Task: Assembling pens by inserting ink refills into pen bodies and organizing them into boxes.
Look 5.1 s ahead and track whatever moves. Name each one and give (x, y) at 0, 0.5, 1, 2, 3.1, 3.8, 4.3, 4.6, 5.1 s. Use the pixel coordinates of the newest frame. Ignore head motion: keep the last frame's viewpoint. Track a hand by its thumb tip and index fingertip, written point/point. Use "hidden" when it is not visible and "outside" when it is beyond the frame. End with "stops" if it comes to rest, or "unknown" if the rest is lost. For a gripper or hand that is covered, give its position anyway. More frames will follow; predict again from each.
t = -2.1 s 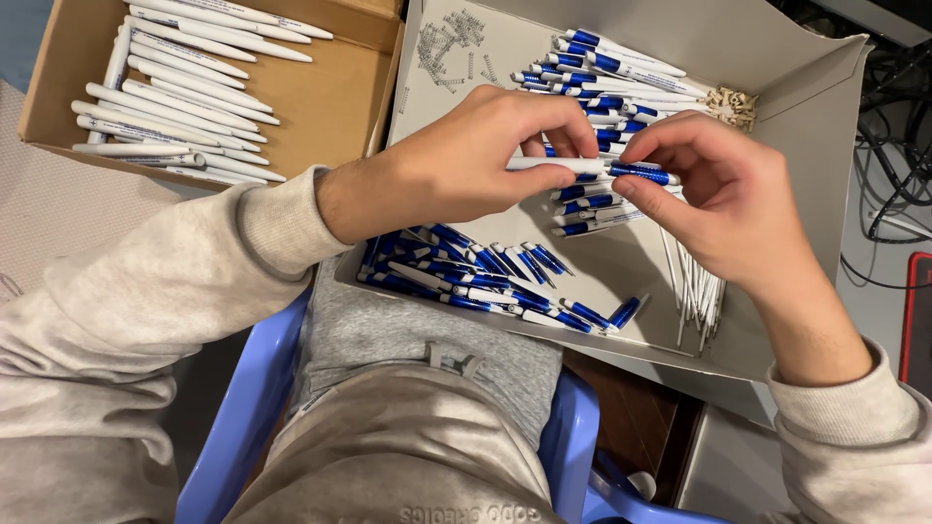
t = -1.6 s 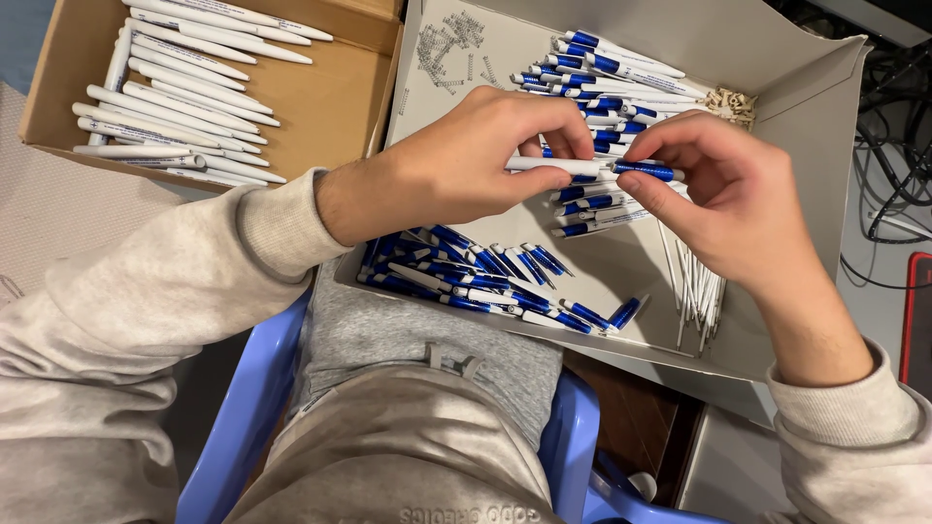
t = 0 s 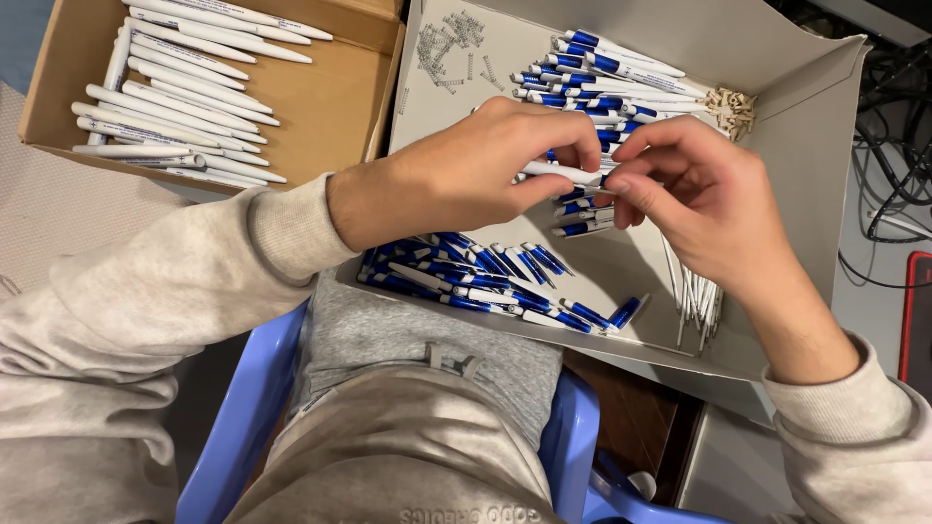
white pen with blue cap: (582, 176) (582, 173) (577, 172) (560, 186) (561, 187) (566, 189) (563, 189) (566, 193) (572, 191)
left hand: (573, 185)/(583, 175) (583, 186)/(590, 171) (578, 177)/(576, 184) (570, 201)/(575, 182) (571, 197)/(567, 191) (569, 210)/(573, 186) (569, 205)/(568, 191) stops
right hand: (617, 183)/(625, 164) (622, 180)/(615, 177) (612, 194)/(615, 165) (607, 208)/(608, 188) (601, 218)/(604, 182) (601, 213)/(599, 191) (603, 217)/(610, 186) (611, 199)/(618, 220) (599, 215)/(604, 192)

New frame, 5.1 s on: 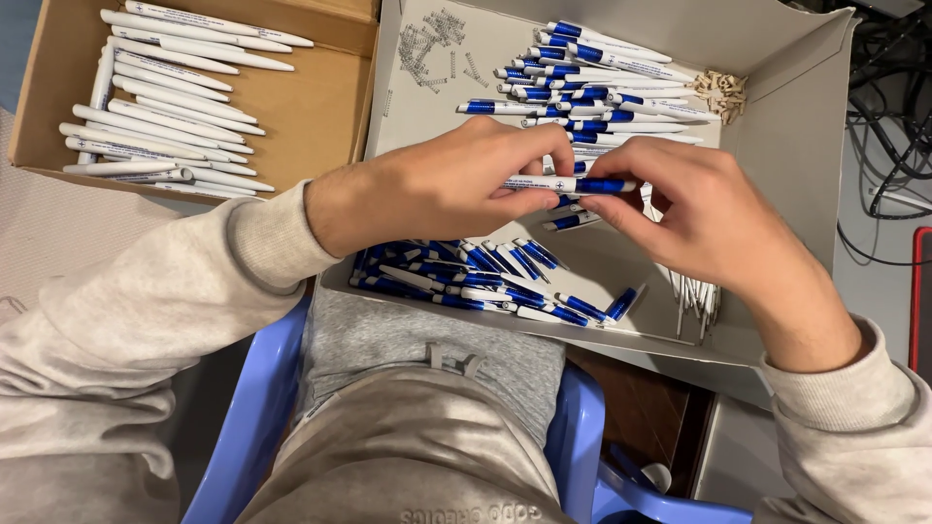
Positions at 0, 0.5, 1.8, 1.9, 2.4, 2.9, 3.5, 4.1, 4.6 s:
white pen with blue cap: (556, 183) (552, 186) (570, 163) (572, 162) (574, 162) (577, 165) (592, 175) (633, 147) (674, 134)
left hand: (556, 201)/(551, 185) (557, 194)/(550, 189) (542, 173)/(513, 199) (545, 171)/(512, 202) (550, 172)/(521, 209) (549, 174)/(524, 211) (556, 185)/(507, 215) (568, 191)/(538, 227) (503, 175)/(489, 213)
right hand: (586, 206)/(590, 183) (587, 211)/(589, 178) (604, 180)/(611, 158) (601, 184)/(604, 147) (604, 182)/(605, 153) (605, 181)/(606, 149) (621, 170)/(630, 209) (662, 113)/(666, 37) (753, 62)/outside

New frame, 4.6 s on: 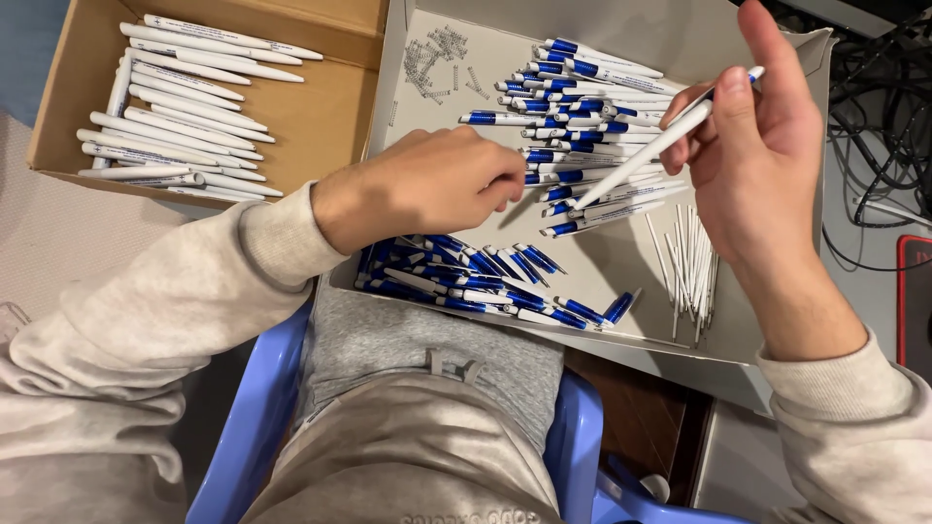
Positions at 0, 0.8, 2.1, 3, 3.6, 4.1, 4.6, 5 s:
white pen with blue cap: (664, 141) (675, 145) (730, 129) (666, 119) (654, 115) (659, 99) (672, 22) (606, 141)
left hand: (503, 179)/(489, 216) (489, 209)/(470, 225) (466, 255)/(455, 240) (569, 196)/(570, 168) (621, 198)/(573, 227) (610, 189)/(564, 214) (502, 230)/(486, 221) (393, 238)/(406, 221)
right hand: (736, 74)/(745, 8) (752, 65)/(757, 7) (784, 23)/outside outside outside/(643, 10) outside/(633, 6) (680, 38)/(633, 28) (617, 159)/(584, 130)

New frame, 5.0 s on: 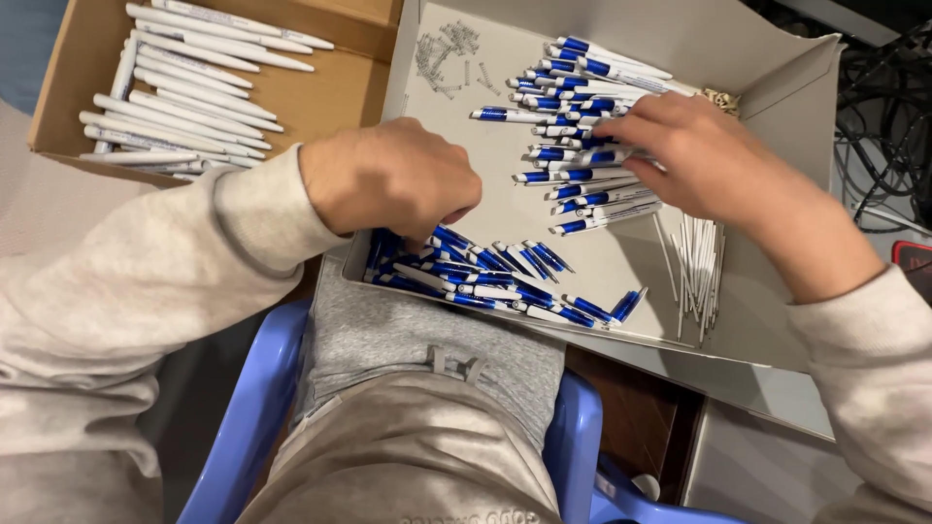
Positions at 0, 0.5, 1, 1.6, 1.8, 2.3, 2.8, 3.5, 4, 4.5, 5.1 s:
thin white ink refill: hidden hidden (667, 260) (719, 183) (765, 144) (718, 106) (646, 129) (640, 135) (639, 149) (614, 169) (609, 165)
small metal spring: hidden hidden hidden hidden hidden hidden (563, 128) (565, 134) (576, 145) (576, 164) (572, 159)
left hand: (407, 233)/(420, 215) (405, 201)/(432, 219) (442, 101)/(467, 92) (427, 53)/(437, 68) (440, 69)/(442, 69) (502, 56)/(508, 61) (556, 129)/(553, 140) (559, 141)/(551, 149) (572, 142)/(567, 152) (570, 156)/(557, 169) (561, 153)/(548, 163)
right hand: (630, 159)/(598, 129) (664, 192)/(677, 191) (662, 243)/(672, 252) (730, 191)/(722, 195) (774, 127)/(745, 123) (727, 105)/(725, 104) (677, 131)/(662, 124) (668, 137)/(654, 128) (647, 154)/(640, 138) (628, 167)/(624, 178) (615, 175)/(613, 166)

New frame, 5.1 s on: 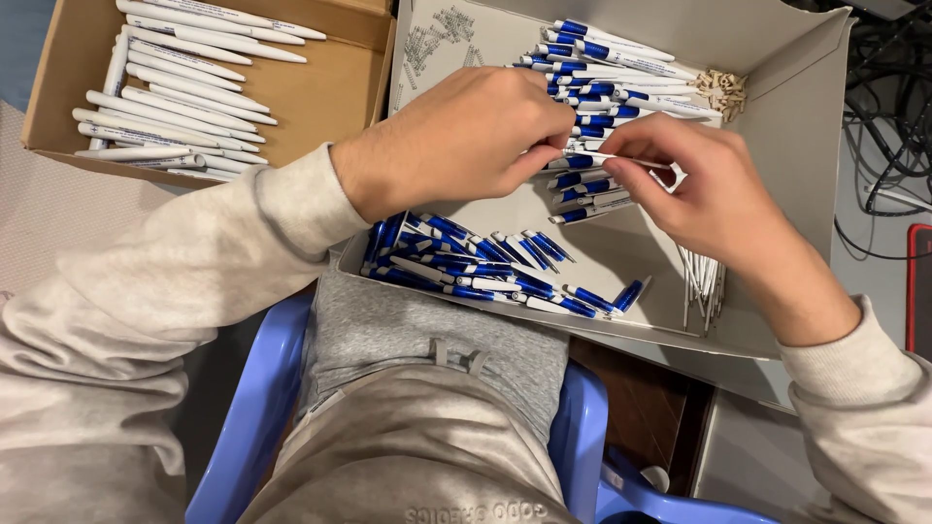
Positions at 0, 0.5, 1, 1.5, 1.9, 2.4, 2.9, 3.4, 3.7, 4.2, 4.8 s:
thin white ink refill: (603, 156) (601, 172) (646, 133) (660, 139) (657, 137) (654, 139) (655, 139) (658, 141) (669, 138) (673, 137) (666, 153)
white printed pen barrel: (242, 45) (242, 45) (242, 45) (242, 45) (242, 45) (248, 33) (254, 22) (413, 80) (567, 138) (556, 122) (543, 137)
left hand: (553, 144)/(540, 155) (560, 168)/(550, 166) (542, 193)/(541, 180) (484, 95)/(487, 115) unknown
right hand: (610, 165)/(608, 157) (612, 164)/(606, 186) (648, 134)/(648, 146) (652, 139)/(653, 144) (657, 137)/(654, 145) (654, 140)/(651, 146) (653, 139)/(650, 147) (659, 140)/(656, 148) (670, 138)/(666, 148) (682, 141)/(673, 149) (680, 159)/(675, 162)

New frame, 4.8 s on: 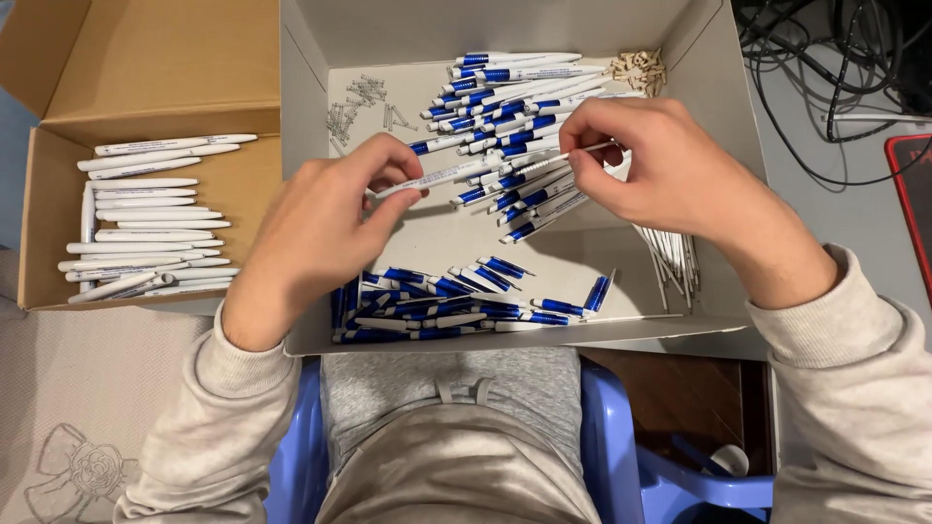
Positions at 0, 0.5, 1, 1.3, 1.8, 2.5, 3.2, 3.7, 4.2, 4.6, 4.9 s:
thin white ink refill: (565, 156) (555, 164) (537, 197) (519, 204) (523, 214) hidden hidden hidden hidden hidden hidden
white printed pen barrel: (438, 178) (441, 192) (464, 227) (458, 236) (460, 244) (458, 257) (442, 250) (429, 249) (419, 213) (412, 189) (406, 181)
blue pen cap with white clip: (596, 294) (596, 294) (596, 294) (596, 294) (596, 294) (596, 294) (596, 294) (596, 294) (574, 214) (479, 234) (458, 229)
left hand: (412, 192)/(414, 179) (413, 204)/(418, 188) (441, 248)/(462, 206) (431, 252)/(458, 238) (435, 257)/(458, 246) (441, 266)/(463, 259) (436, 262)/(451, 248) (425, 259)/(428, 248) (425, 243)/(433, 238) (464, 253)/(430, 220) (448, 247)/(414, 225)
right hand: (579, 158)/(575, 162) (573, 161)/(566, 165) (538, 202)/(523, 190) (538, 212)/(496, 179) (532, 222)/(524, 222) (529, 242)/(525, 237) (595, 220)/(611, 219) (613, 287)/(595, 276) (619, 217)/(626, 218) (518, 225)/(526, 218) (529, 182)/(517, 158)

